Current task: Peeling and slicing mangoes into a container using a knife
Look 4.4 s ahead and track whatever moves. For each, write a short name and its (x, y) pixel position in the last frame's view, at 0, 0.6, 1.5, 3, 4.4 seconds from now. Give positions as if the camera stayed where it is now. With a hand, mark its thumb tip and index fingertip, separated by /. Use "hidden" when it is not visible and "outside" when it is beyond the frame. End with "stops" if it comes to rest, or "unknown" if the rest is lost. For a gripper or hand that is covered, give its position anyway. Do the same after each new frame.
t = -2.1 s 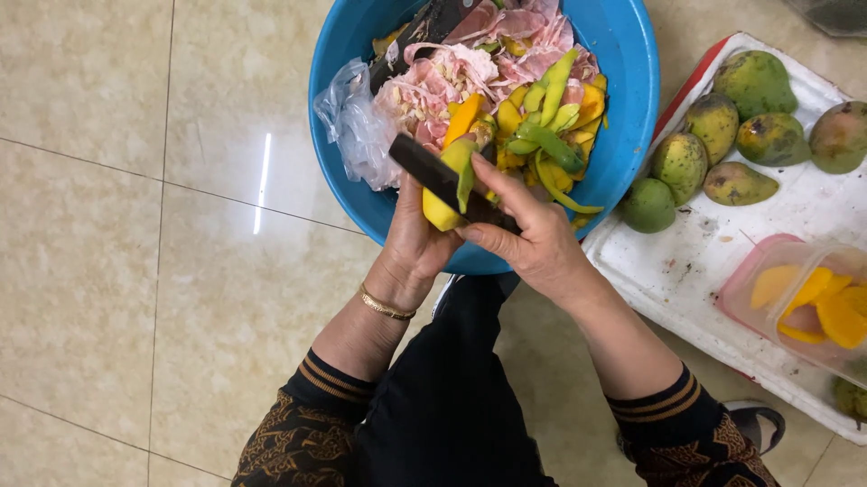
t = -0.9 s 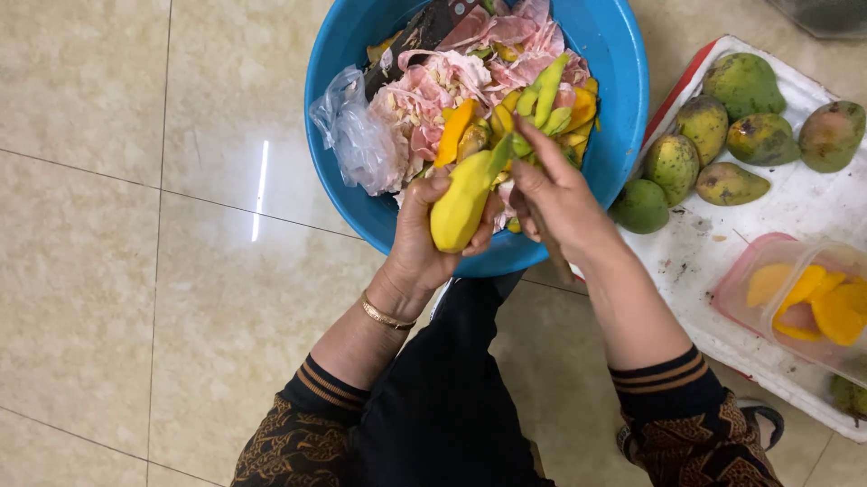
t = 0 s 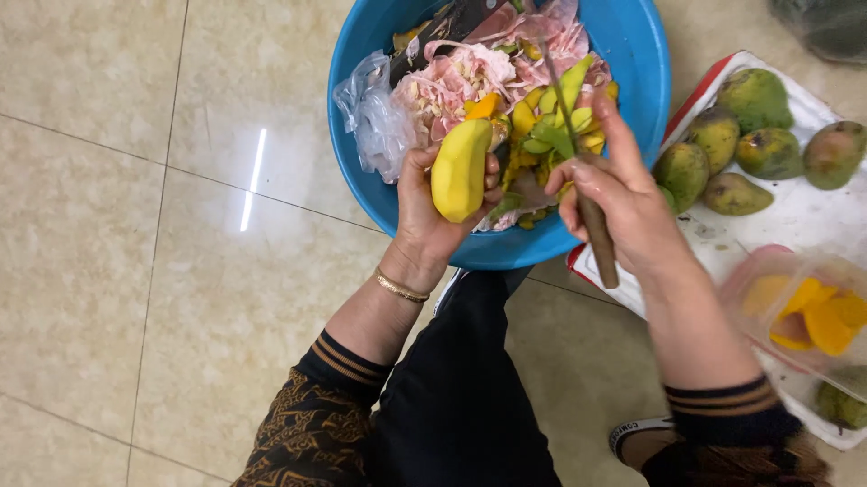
knife with brown wooden handle: (580, 176) outside outside outside outside
peeled yellow mango: (461, 170) (713, 271) outside outside outside
left hand: (437, 151)/(487, 138) (672, 231)/(835, 260) outside outside outside
right hand: (574, 171)/(595, 92) outside outside outside outside

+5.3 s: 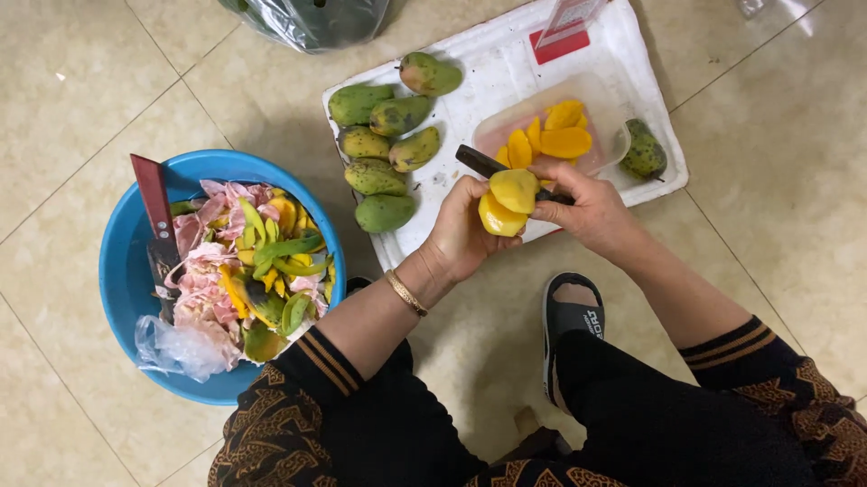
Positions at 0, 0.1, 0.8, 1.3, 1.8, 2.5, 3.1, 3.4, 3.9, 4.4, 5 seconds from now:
knife with brown wooden handle: (534, 188) (539, 189) (600, 223) (576, 237) (516, 221) (503, 191) (507, 188) (510, 182) (531, 195) (506, 181) (510, 181)
peeled yellow mango: (507, 204) (512, 205) (500, 190) (468, 150) (445, 133) (479, 150) (474, 152) (480, 160) (483, 161) stops
left hand: (489, 183)/(520, 192) (498, 187)/(521, 192) (488, 185)/(503, 173) (447, 129)/(466, 109) (418, 123)/(438, 85) (451, 140)/(467, 110) (444, 143)/(462, 127) (452, 145)/(476, 130) (459, 151)/(477, 128) (454, 146)/(480, 138) (458, 153)/(485, 153)
right hand: (523, 209)/(522, 169) (525, 207)/(526, 173) (580, 190)/(583, 173) (561, 207)/(545, 161) (512, 236)/(508, 177) (493, 208)/(493, 141) (502, 202)/(505, 138) (504, 204)/(504, 141) (518, 190)/(502, 150) (496, 200)/(495, 150) (503, 201)/(499, 150)

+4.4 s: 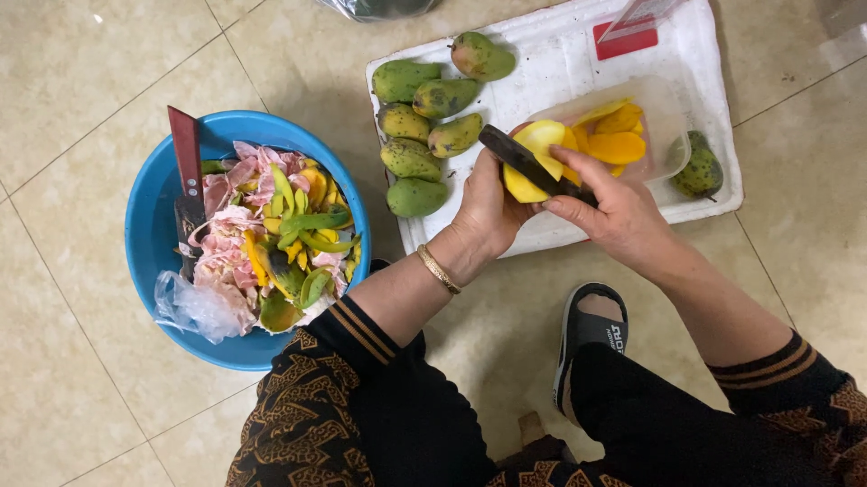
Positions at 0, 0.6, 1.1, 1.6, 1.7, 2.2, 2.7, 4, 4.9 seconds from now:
knife with brown wooden handle: (561, 185) (564, 185) (590, 177) (584, 190) (581, 191) (576, 199) (582, 213) (582, 184) (581, 189)
left hand: (510, 140)/(538, 135) (510, 148)/(539, 152) (516, 148)/(536, 139) (514, 138)/(534, 134) (518, 138)/(539, 145) (515, 140)/(532, 158) (514, 142)/(529, 159) (516, 143)/(534, 162) (513, 139)/(540, 138)
right hand: (548, 204)/(553, 150) (553, 205)/(556, 150) (604, 140)/(598, 211) (588, 181)/(562, 158) (587, 184)/(560, 161) (579, 196)/(553, 165) (572, 202)/(552, 158) (595, 141)/(593, 219) (580, 161)/(587, 230)

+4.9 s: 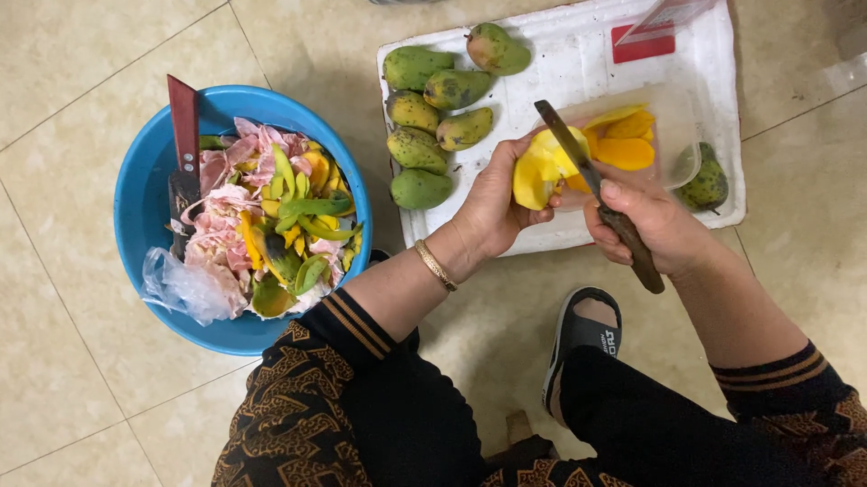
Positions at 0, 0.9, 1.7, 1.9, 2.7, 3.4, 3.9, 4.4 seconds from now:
knife with brown wooden handle: (599, 193) (586, 200) (565, 192) (562, 190) (551, 182) (545, 161) (438, 153) (300, 146)
peeled yellow mango: (546, 168) (545, 169) (543, 177) (548, 187) (529, 181) (501, 152) (416, 154) (278, 177)
left hand: (531, 137)/(556, 137) (526, 142)/(552, 164) (527, 147)/(550, 169) (523, 153)/(551, 171) (523, 146)/(537, 159) (483, 135)/(507, 139) (391, 137)/(422, 136) (236, 178)/(265, 159)
right hand: (602, 164)/(601, 235) (585, 190)/(559, 159) (558, 208)/(546, 165) (553, 207)/(543, 162) (538, 197)/(536, 166) (664, 348)/(673, 327) (451, 191)/(429, 130) (286, 151)/(276, 98)

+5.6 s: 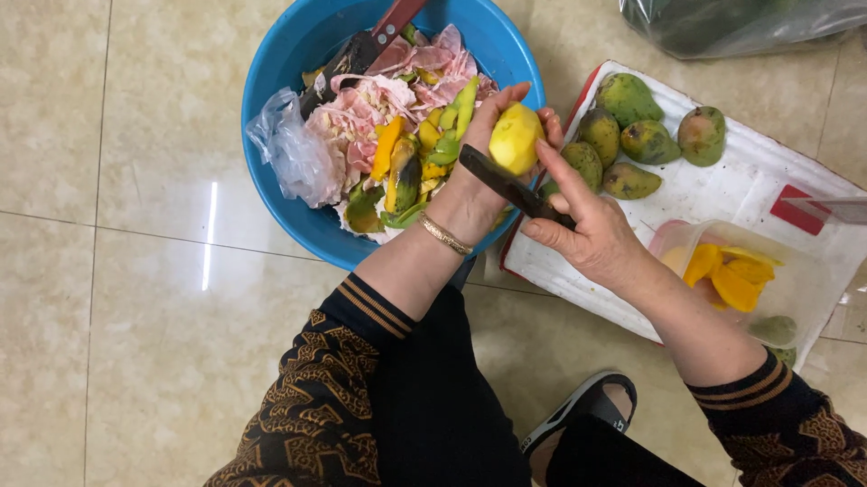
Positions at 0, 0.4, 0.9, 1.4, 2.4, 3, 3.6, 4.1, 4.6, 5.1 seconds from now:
knife with brown wooden handle: (531, 203) (536, 203) (537, 194) (555, 194) (698, 252) (748, 345) (775, 331) (768, 355) (780, 357) (745, 353)
peeled yellow mango: (515, 139) (518, 142) (523, 138) (531, 150) (664, 202) (711, 297) (719, 303) (684, 325) (710, 265) (736, 245)
left hand: (517, 88)/(525, 90) (523, 97)/(530, 97) (519, 90)/(523, 85) (524, 95)/(546, 81) (629, 180)/(655, 164) (722, 303)/(725, 289) (741, 309)/(749, 295) (698, 318)/(712, 311) (722, 273)/(712, 258) (745, 251)/(736, 237)
right hand: (528, 224)/(543, 143) (529, 224)/(542, 146) (522, 211)/(549, 132) (543, 207)/(560, 131) (666, 260)/(717, 184) (727, 351)/(786, 311) (754, 347)/(792, 298) (762, 336)/(780, 307) (770, 353)/(795, 314) (722, 363)/(779, 317)

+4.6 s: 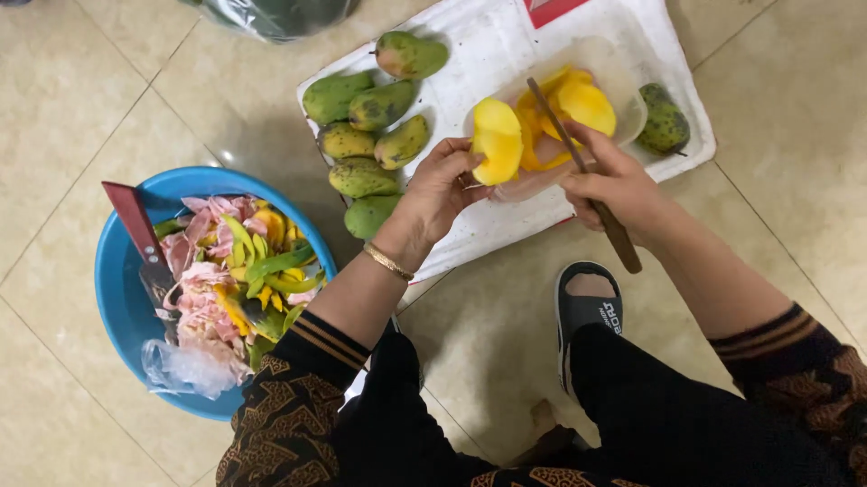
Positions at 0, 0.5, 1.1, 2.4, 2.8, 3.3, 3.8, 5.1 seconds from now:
knife with brown wooden handle: (584, 173) (549, 203) (536, 178) (564, 154) (597, 177) (594, 158) (580, 168) (587, 173)
peeled yellow mango: (496, 141) (474, 120) (493, 121) (516, 171) (373, 181) (201, 306) (204, 321) (204, 321)
green unpeeled mango: (371, 216) (371, 216) (371, 216) (371, 216) (371, 216) (371, 216) (383, 206) (405, 246)
left hand: (479, 157)/(475, 145) (457, 137)/(448, 129) (483, 147)/(469, 138) (497, 180)/(489, 163) (361, 202)/(351, 189) (204, 308)/(149, 304) (390, 236)/(395, 204) (428, 335)/(434, 321)
right hand: (566, 182)/(566, 124) (541, 229)/(544, 148) (533, 201)/(533, 127) (541, 181)/(545, 113) (578, 167)/(577, 122) (581, 149)/(578, 128) (570, 164)/(561, 134) (577, 171)/(570, 143)

